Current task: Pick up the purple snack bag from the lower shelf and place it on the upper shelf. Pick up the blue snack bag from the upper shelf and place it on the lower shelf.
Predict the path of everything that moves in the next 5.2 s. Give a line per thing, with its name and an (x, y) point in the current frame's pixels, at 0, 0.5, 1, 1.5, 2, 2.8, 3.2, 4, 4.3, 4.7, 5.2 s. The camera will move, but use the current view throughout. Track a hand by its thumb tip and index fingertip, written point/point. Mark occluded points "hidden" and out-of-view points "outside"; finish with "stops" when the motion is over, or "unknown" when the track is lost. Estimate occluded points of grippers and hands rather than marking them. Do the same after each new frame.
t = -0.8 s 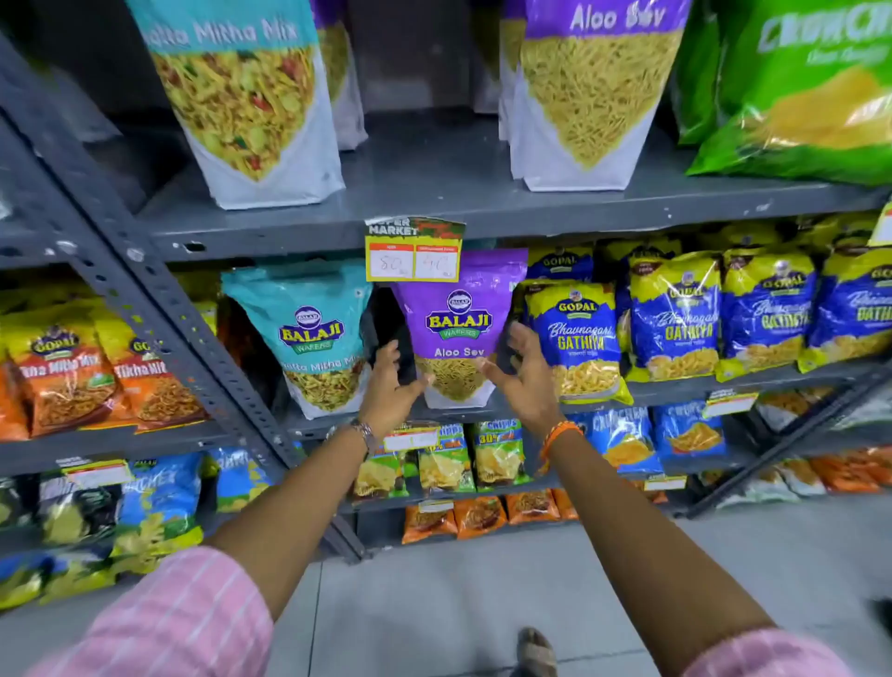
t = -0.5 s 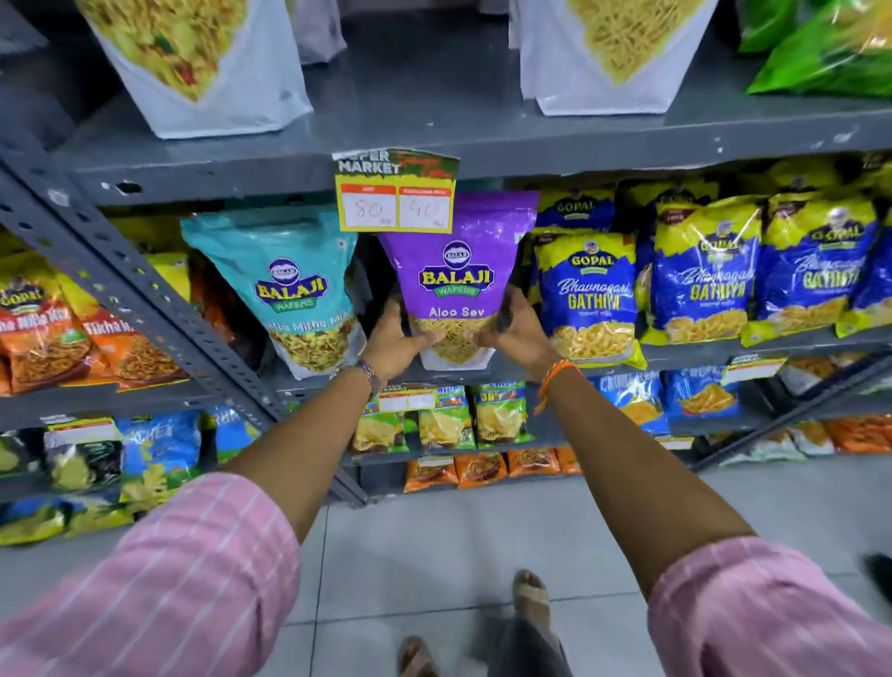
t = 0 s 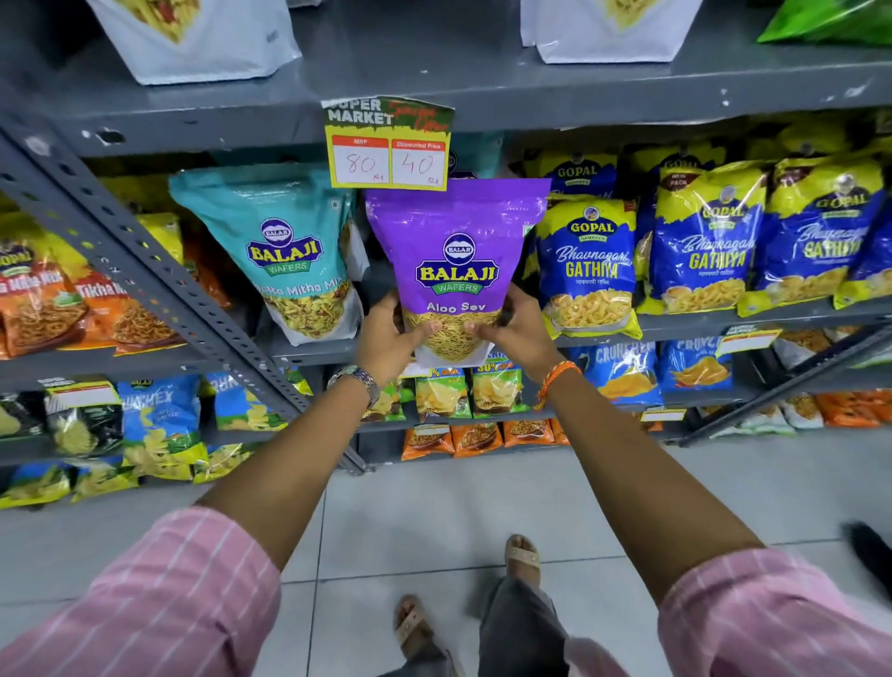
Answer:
purple Aloo Sev snack bag: (456, 275) (439, 298) outside outside outside outside stops
teal-blue Khatta Mitha snack bag: (188, 25) (188, 25) (188, 25) (188, 25) (188, 25) outside outside (298, 313) (402, 352) (442, 263) (451, 253)
left hand: (443, 322)/(428, 295) (418, 382)/(393, 362) outside outside outside outside outside (266, 394)/(224, 348) (373, 403)/(348, 368) (421, 313)/(394, 287) (427, 298)/(404, 269)
right hand: (464, 327)/(481, 293) (465, 374)/(478, 326) (457, 4)/outside outside outside outside outside (295, 383)/(346, 315) (406, 404)/(435, 362) (455, 310)/(481, 273) (465, 298)/(491, 261)

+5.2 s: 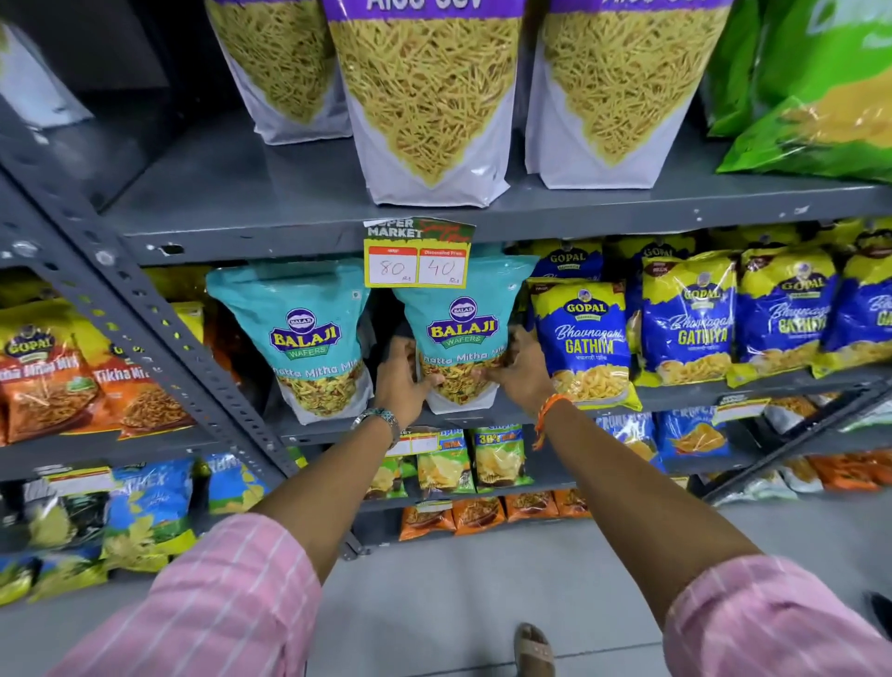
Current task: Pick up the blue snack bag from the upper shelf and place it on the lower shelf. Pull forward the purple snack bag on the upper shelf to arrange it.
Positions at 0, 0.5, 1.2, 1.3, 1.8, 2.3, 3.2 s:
purple Aloo Sev snack bag: (429, 77) (429, 77) (429, 77) (443, 31) (355, 44) (274, 46) (278, 37)
left hand: (437, 376)/(415, 349) (442, 388)/(410, 351) (391, 121)/(336, 76) (403, 116)/(363, 75) (308, 121)/(271, 77) (221, 137)/(175, 82) (228, 132)/(182, 82)
right hand: (475, 376)/(497, 340) (486, 367)/(522, 326) (470, 75)/(505, 50) (455, 86)/(494, 59) (355, 108)/(389, 70) (257, 107)/(304, 67) (262, 105)/(309, 66)

